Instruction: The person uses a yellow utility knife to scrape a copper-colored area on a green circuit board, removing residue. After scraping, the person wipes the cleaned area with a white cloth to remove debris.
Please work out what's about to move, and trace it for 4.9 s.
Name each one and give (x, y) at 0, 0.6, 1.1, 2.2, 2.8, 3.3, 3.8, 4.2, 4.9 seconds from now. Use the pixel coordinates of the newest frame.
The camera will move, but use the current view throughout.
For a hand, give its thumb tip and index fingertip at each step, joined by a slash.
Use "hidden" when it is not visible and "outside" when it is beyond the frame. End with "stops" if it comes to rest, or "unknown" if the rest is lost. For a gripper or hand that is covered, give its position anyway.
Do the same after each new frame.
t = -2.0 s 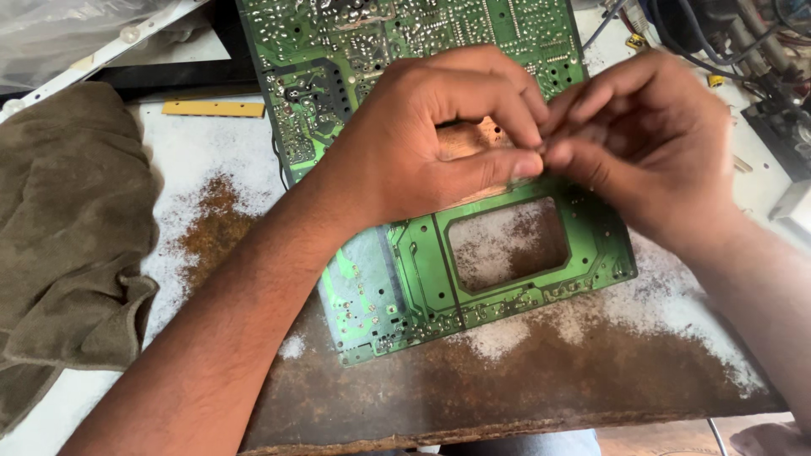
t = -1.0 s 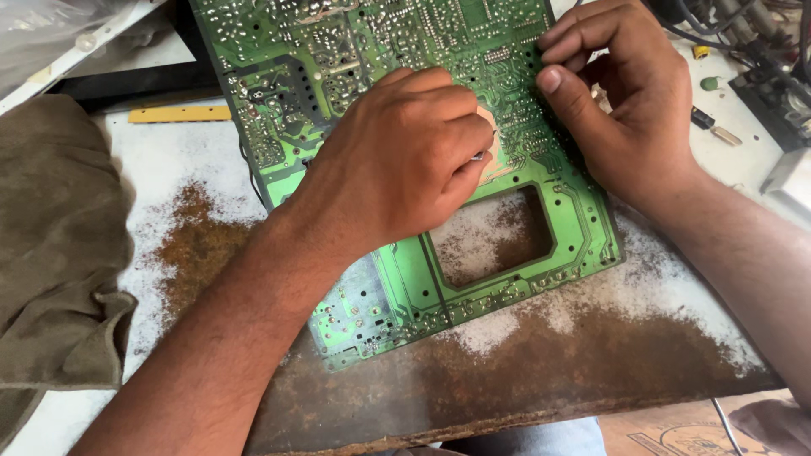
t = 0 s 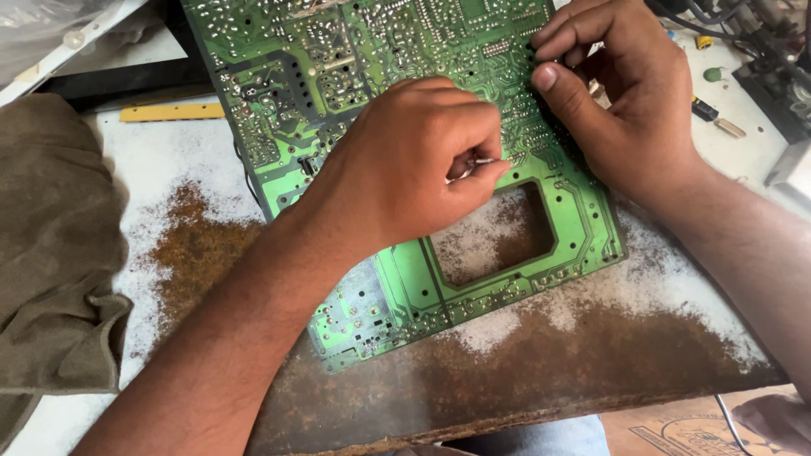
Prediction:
green circuit board: (393, 111) (394, 109) (394, 106) (397, 104) (398, 102) (395, 104) (397, 103) (401, 108) (383, 77)
left hand: (503, 164)/(474, 165) (497, 169)/(471, 170) (489, 127)/(468, 143) (495, 125)/(472, 152) (499, 159)/(477, 167) (502, 163)/(474, 174) (501, 166)/(481, 170) (501, 158)/(482, 166) (423, 37)/(429, 16)
right hand: (541, 74)/(555, 45) (539, 73)/(551, 48) (537, 75)/(553, 53) (540, 77)/(552, 57) (539, 79)/(552, 57) (538, 77)/(551, 55) (541, 80)/(554, 58) (539, 84)/(552, 60) (556, 53)/(565, 46)

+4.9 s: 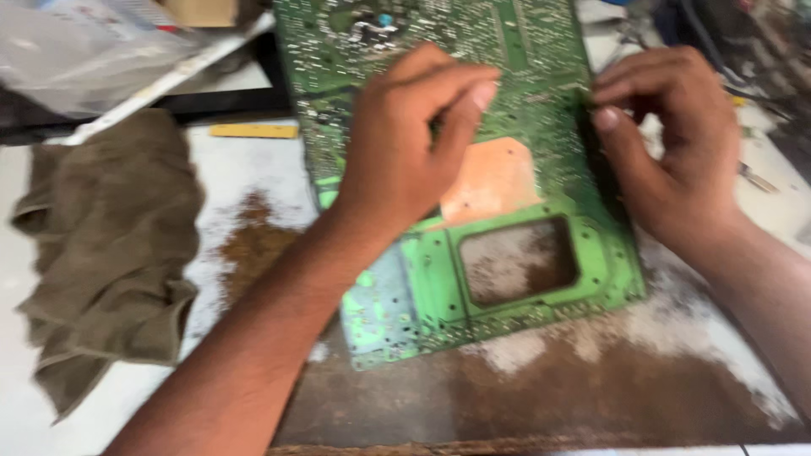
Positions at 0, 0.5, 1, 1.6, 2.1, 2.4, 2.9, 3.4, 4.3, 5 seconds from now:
green circuit board: (450, 120) (446, 112) (428, 92) (448, 121) (461, 139) (465, 153) (483, 142) (478, 146) (487, 148) (489, 148)
small metal blade: hidden hidden (569, 178) (575, 164) (580, 154) (594, 169) (618, 192) hidden hidden hidden
left hand: (489, 89)/(495, 72) (508, 111)/(504, 102) (545, 164)/(548, 137) (529, 310)/(538, 272) (550, 251)/(547, 194) (540, 295)/(526, 238) (548, 304)/(540, 240) (534, 273)/(537, 236) (539, 289)/(544, 242) (546, 293)/(547, 244)
right hand: (607, 108)/(616, 103) (603, 122)/(618, 93) (581, 172)/(558, 142) (600, 107)/(602, 91) (599, 164)/(610, 146) (613, 160)/(620, 140) (590, 195)/(610, 187) (588, 211)/(597, 191) (620, 213)/(630, 204) (625, 223)/(633, 223)

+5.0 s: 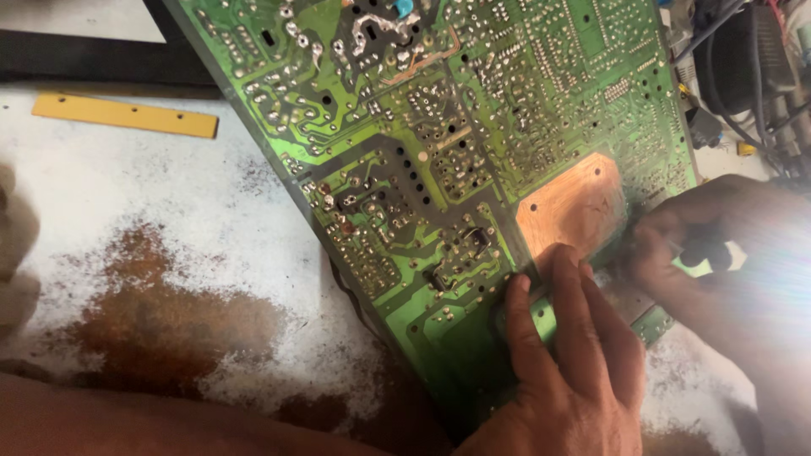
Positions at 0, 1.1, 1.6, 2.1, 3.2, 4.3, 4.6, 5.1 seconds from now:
green circuit board: (492, 149) (504, 154) (510, 169) (473, 173) (490, 166) (502, 147) (500, 144) (507, 136)
left hand: (586, 367)/(582, 303) (586, 367)/(589, 306) (586, 359)/(579, 304) (573, 330)/(554, 291) (582, 314)/(566, 292) (588, 310)/(576, 280) (585, 310)/(572, 276) (584, 304)/(576, 271)
right hand: (627, 252)/(634, 253) (645, 247)/(661, 236) (537, 369)/(540, 325) (677, 287)/(705, 255) (629, 285)/(644, 264) (643, 259)/(661, 256) (642, 259)/(660, 254) (650, 252)/(668, 251)

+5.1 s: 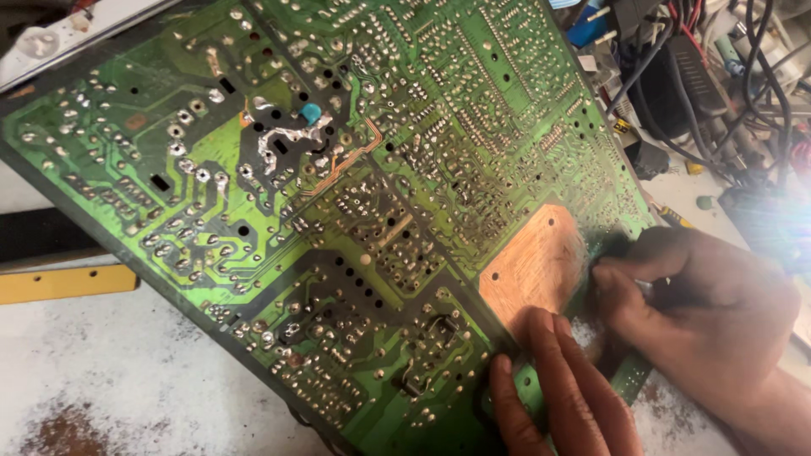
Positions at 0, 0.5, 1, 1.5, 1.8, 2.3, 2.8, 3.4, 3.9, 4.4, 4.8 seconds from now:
small metal blade: (627, 301) (624, 300) hidden hidden hidden (577, 268) hidden hidden hidden (616, 295) (621, 280)
left hand: (565, 361)/(546, 333) (565, 365)/(545, 332) (557, 364)/(541, 327) (556, 356)/(541, 322) (552, 359)/(541, 324) (560, 356)/(540, 315) (551, 361)/(544, 318) (554, 359)/(543, 316) (559, 358)/(539, 321) (556, 363)/(545, 320) (557, 356)/(546, 319)
right hand: (609, 285)/(624, 280) (596, 285)/(612, 282) (599, 274)/(610, 277) (599, 271)/(608, 276) (595, 263)/(604, 268) (590, 271)/(602, 273) (591, 265)/(608, 276) (578, 272)/(602, 277) (576, 286)/(597, 283) (583, 278)/(600, 278) (587, 276)/(605, 278)

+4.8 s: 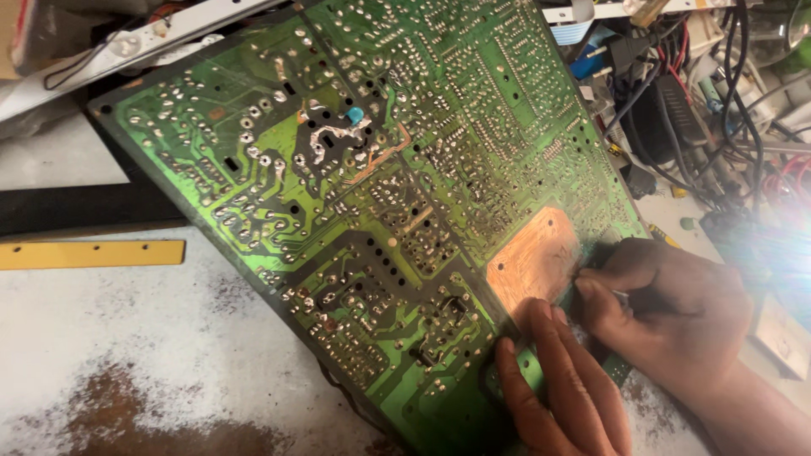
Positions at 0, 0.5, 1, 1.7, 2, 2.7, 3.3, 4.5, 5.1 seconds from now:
small metal blade: (616, 294) hidden hidden hidden (624, 267) (611, 303) (613, 276) hidden hidden
left hand: (554, 355)/(547, 319) (549, 357)/(546, 320) (545, 367)/(541, 321) (550, 371)/(545, 320) (552, 369)/(544, 320) (549, 369)/(546, 317) (547, 365)/(548, 319) (554, 374)/(549, 320) (545, 374)/(543, 324)
right hand: (586, 288)/(601, 291) (587, 279)/(602, 286) (587, 271)/(597, 275) (588, 271)/(601, 272) (595, 264)/(603, 264) (581, 278)/(593, 277) (580, 272)/(598, 274) (579, 259)/(595, 259) (580, 251)/(598, 250)

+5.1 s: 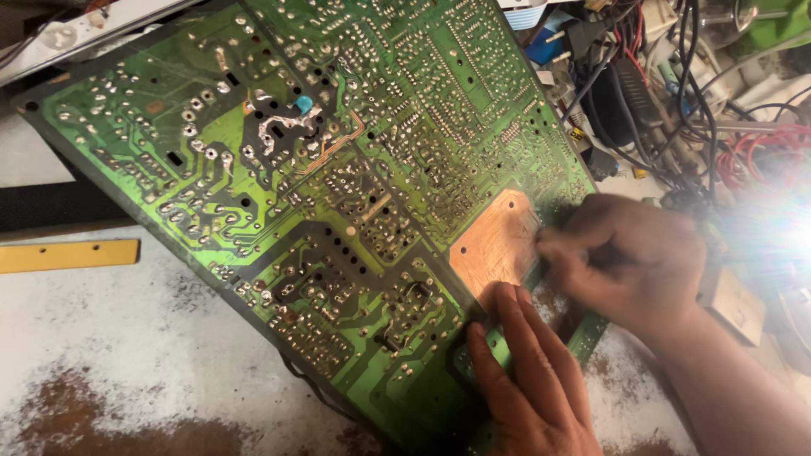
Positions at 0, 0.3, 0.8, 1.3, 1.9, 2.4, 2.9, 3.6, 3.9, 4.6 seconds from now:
green circuit board: (417, 198) (415, 200) (422, 201) (408, 198) (416, 227) (394, 257) (389, 255) stops
small metal blade: hidden hidden hidden (581, 227) (537, 261) hidden hidden hidden hidden hidden
left hand: (520, 363)/(516, 314) (522, 367)/(515, 312) (530, 371)/(522, 311) (538, 421)/(507, 353) (528, 429)/(513, 358) (517, 440)/(509, 371) (496, 434)/(492, 371) stops
right hand: (552, 240)/(569, 238) (545, 240)/(563, 239) (549, 243)/(569, 238) (597, 221)/(599, 209) (551, 259)/(552, 251) (542, 283)/(537, 283) (544, 286)/(529, 287) (530, 292)/(522, 289) (536, 298)/(526, 295) (534, 289)/(523, 291)

